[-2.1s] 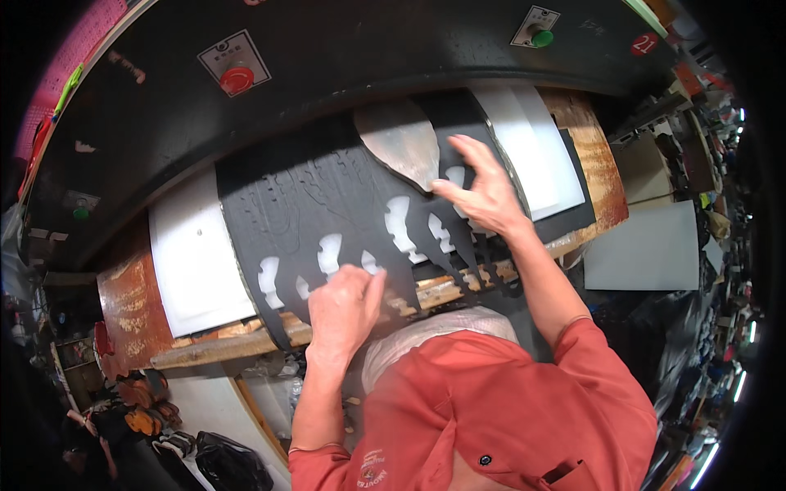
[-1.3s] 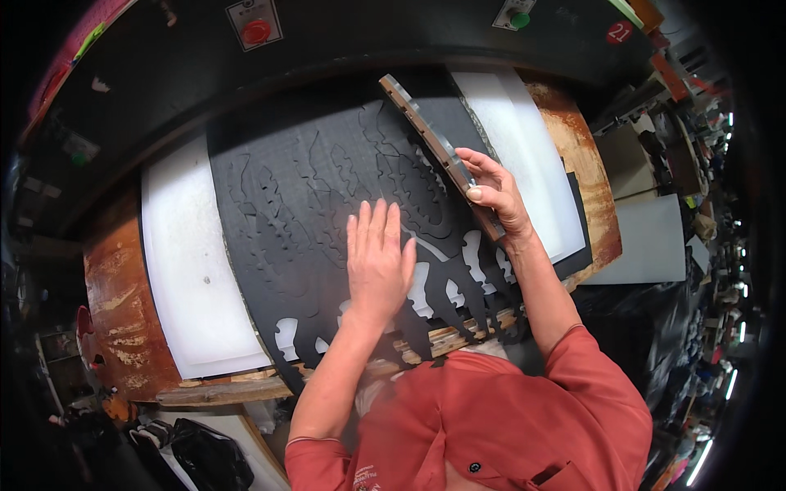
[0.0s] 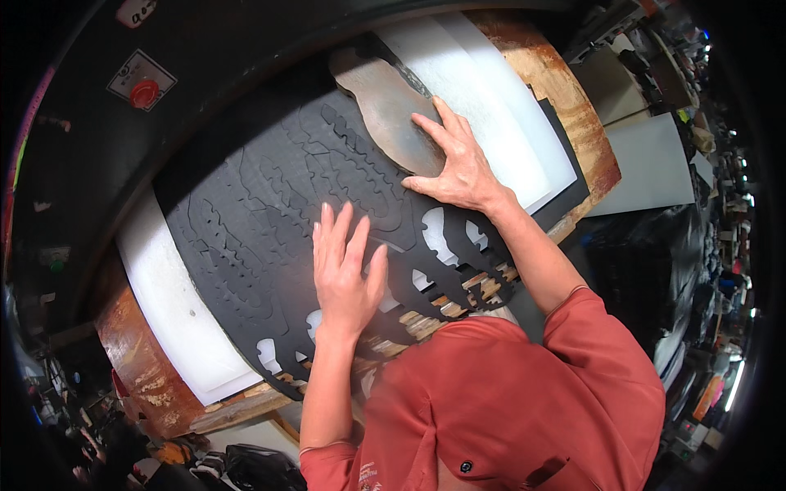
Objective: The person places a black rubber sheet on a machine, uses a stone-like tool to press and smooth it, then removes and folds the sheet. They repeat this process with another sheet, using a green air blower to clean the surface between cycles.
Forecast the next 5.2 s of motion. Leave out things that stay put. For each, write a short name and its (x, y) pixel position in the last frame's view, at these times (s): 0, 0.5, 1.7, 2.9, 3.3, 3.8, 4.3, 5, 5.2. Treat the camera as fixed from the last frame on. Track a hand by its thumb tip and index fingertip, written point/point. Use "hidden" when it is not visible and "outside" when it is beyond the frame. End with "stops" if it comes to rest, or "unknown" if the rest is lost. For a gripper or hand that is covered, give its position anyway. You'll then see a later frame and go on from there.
sole-shaped metal cutting die: (391, 113) (395, 120) (396, 128) (398, 130) (426, 137) stops
large black rubber sheet: (307, 203) (307, 203) (307, 203) (307, 203) (305, 223) (345, 238) (344, 236) (336, 227) (330, 222)
left hand: (377, 249)/(367, 220) (404, 212)/(395, 174) (382, 219)/(382, 186) (362, 226)/(359, 192) (394, 313)/(396, 303) (391, 293)/(392, 297) (408, 288)/(401, 297) (425, 288)/(417, 298) (427, 293)/(418, 299)
right hand: (414, 176)/(415, 118) (415, 172)/(414, 116) (425, 184)/(432, 126) (435, 195)/(440, 168) (440, 184)/(452, 140) (535, 83)/(536, 82) (501, 199)/(504, 200) (512, 187)/(510, 188) (516, 169)/(513, 171)

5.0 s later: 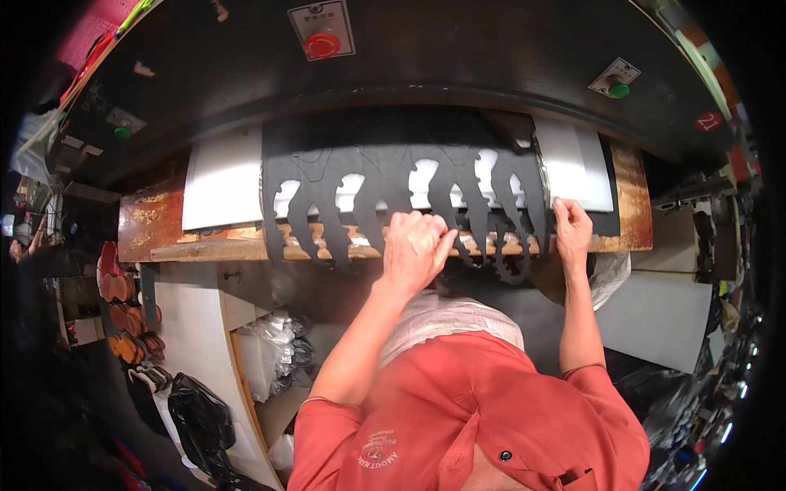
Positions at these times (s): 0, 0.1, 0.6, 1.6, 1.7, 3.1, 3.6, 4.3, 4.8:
sole-shaped metal cutting die: (513, 126) (513, 126) (479, 77) (522, 73) (545, 67) (518, 94) stops
large black rubber sheet: (395, 172) (392, 167) (390, 143) (390, 143) (390, 143) (368, 108) (370, 91) stops
bunch of notched black rubber cutouts: hidden hidden hidden hidden hidden (307, 127) (327, 94) (308, 122) (318, 117)
wooden sliding table with white cutting board: (393, 196) (394, 194) (370, 187) stops
left hand: (452, 233)/(441, 236) (451, 239)/(441, 238) (461, 146)/(452, 134) (494, 134)/(489, 104) (494, 134)/(489, 105) (283, 153)/(287, 147) (311, 148)/(301, 146) (301, 140)/(315, 152) (298, 146)/(308, 151)
right hand: (556, 200)/(554, 203) (564, 184)/(561, 187) (479, 122)/(499, 82) (536, 88)/(531, 71) (557, 85)/(553, 65) (314, 161)/(320, 157) (346, 111)/(352, 127) (314, 136)/(324, 128) (341, 129)/(346, 129)

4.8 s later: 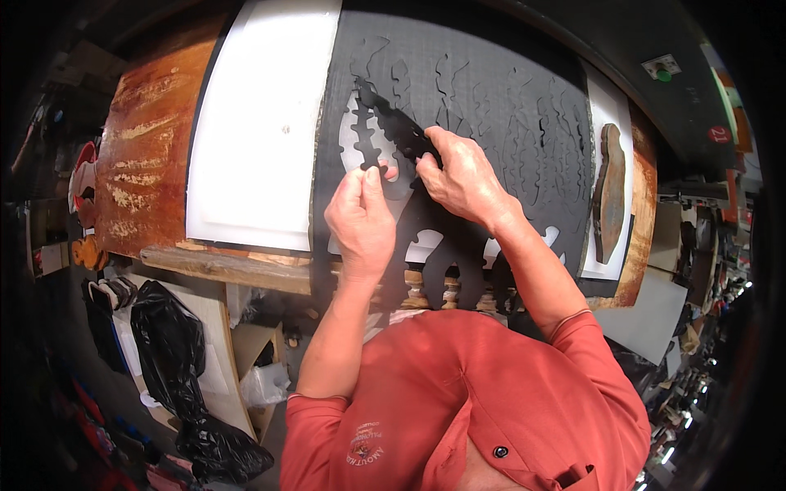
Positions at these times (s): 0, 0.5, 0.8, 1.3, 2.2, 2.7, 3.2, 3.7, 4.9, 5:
large black rubber sheet: (479, 123) (463, 169) (469, 179) (470, 149) (482, 162) (479, 153) (481, 169) stops
bunch of notched black rubber cutouts: (399, 129) (523, 72) (536, 69) (536, 76) (634, 154) (640, 96) (723, 150) (469, 192) (501, 159) (502, 159)
left hand: (373, 170)/(382, 175) (324, 177)/(339, 179) (313, 178)/(331, 178) (289, 165)/(273, 147) (403, 56)/(397, 49) (441, 88)/(433, 60) (438, 85)/(421, 53) (423, 199)/(404, 178) (510, 237)/(482, 180) (506, 237)/(484, 178)
right hand: (425, 153)/(426, 149) (592, 85)/(583, 88) (613, 89)/(605, 93) (592, 104)/(581, 103) (671, 174)/(660, 169) (662, 102)/(643, 100) (734, 143)/(730, 135) (486, 216)/(486, 201) (506, 205)/(491, 206) (508, 204)/(492, 204)

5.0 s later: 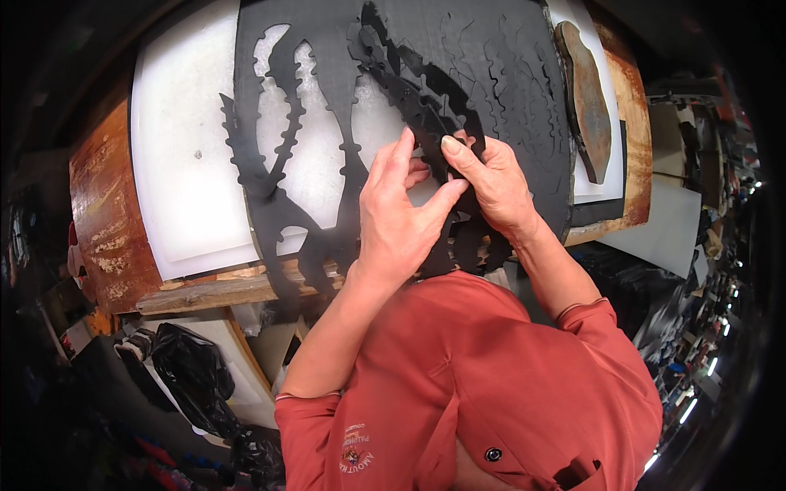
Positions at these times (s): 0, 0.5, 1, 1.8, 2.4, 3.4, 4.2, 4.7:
large black rubber sheet: (393, 110) (393, 110) (393, 110) (393, 110) (393, 110) (393, 110) (393, 110) (418, 98)
bunch of notched black rubber cutouts: (424, 96) (478, 59) (421, 101) (533, 53) (529, 28) (430, 9) (561, 18) (590, 2)
left hand: (456, 185)/(410, 124) (390, 168)/(386, 148) (414, 181)/(410, 156) (315, 188)/(315, 170) (296, 190)/(285, 168) (368, 38)/(375, 31) (415, 104)/(403, 67) (383, 71)/(372, 54)
right hand: (446, 145)/(430, 150) (521, 74)/(504, 92) (408, 171)/(434, 132) (584, 59)/(575, 71) (581, 23)/(576, 43) (440, 20)/(447, 37) outside/(595, 6) outside

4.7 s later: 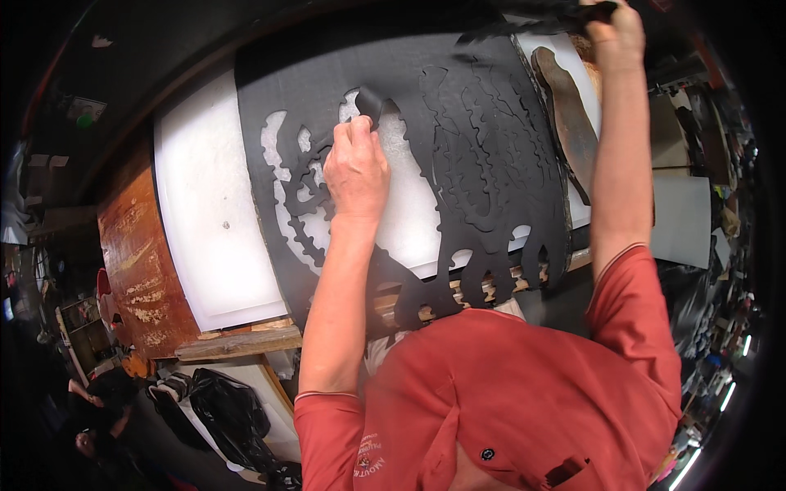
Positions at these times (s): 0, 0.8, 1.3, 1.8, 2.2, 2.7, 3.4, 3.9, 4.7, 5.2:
bunch of notched black rubber cutouts: (559, 20) (472, 184) (462, 188) (506, 155) (507, 152) (537, 136) (553, 79) (550, 88) (510, 67) (583, 77)
left hand: (379, 135)/(367, 122) (455, 233)/(436, 219) (450, 210)/(456, 204) (445, 225)/(430, 190) (508, 207)/(485, 180) (425, 185)/(435, 186) (366, 189)/(393, 210) (423, 123)/(417, 102) (430, 105)/(432, 114) (439, 121)/(407, 88)
right hand: outside (497, 223)/(497, 204) (476, 236)/(490, 213) (520, 198)/(518, 188) (513, 193)/(508, 185) (562, 165)/(555, 155) (571, 65)/(569, 65) (574, 87)/(564, 84) (513, 72)/(508, 78) (616, 65)/(607, 59)

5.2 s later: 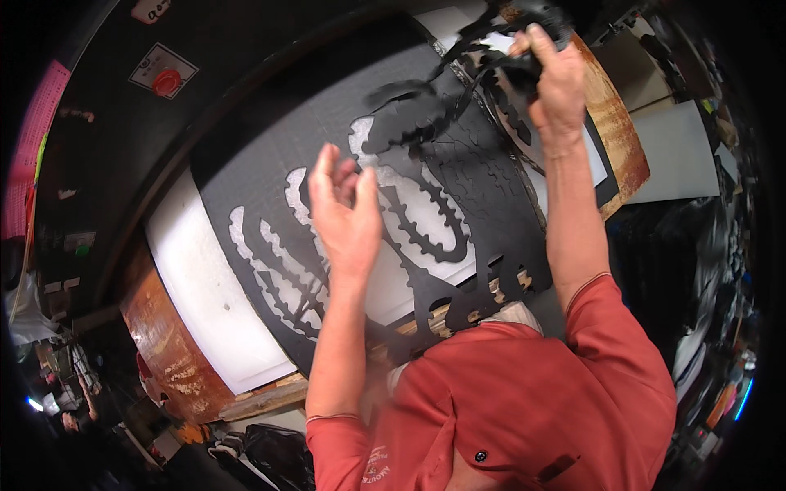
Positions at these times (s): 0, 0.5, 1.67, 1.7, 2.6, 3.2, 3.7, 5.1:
bunch of notched black rubber cutouts: (504, 59) (527, 54) (477, 194) (478, 195) (498, 123) (493, 124) (550, 99) (534, 91)
left hand: (368, 170)/(331, 146) (391, 142)/(399, 149) (476, 215)/(482, 212) (476, 212)/(483, 210) (438, 213)/(434, 198) (485, 193)/(484, 198) (433, 196)/(433, 201) (437, 209)/(435, 208)
right hand: (535, 29)/(523, 26) (561, 16)/(559, 16) (512, 212)/(503, 188) (510, 214)/(502, 190) (537, 138)/(526, 143) (525, 145)/(515, 156) (558, 80)/(550, 89) (555, 39)/(552, 42)

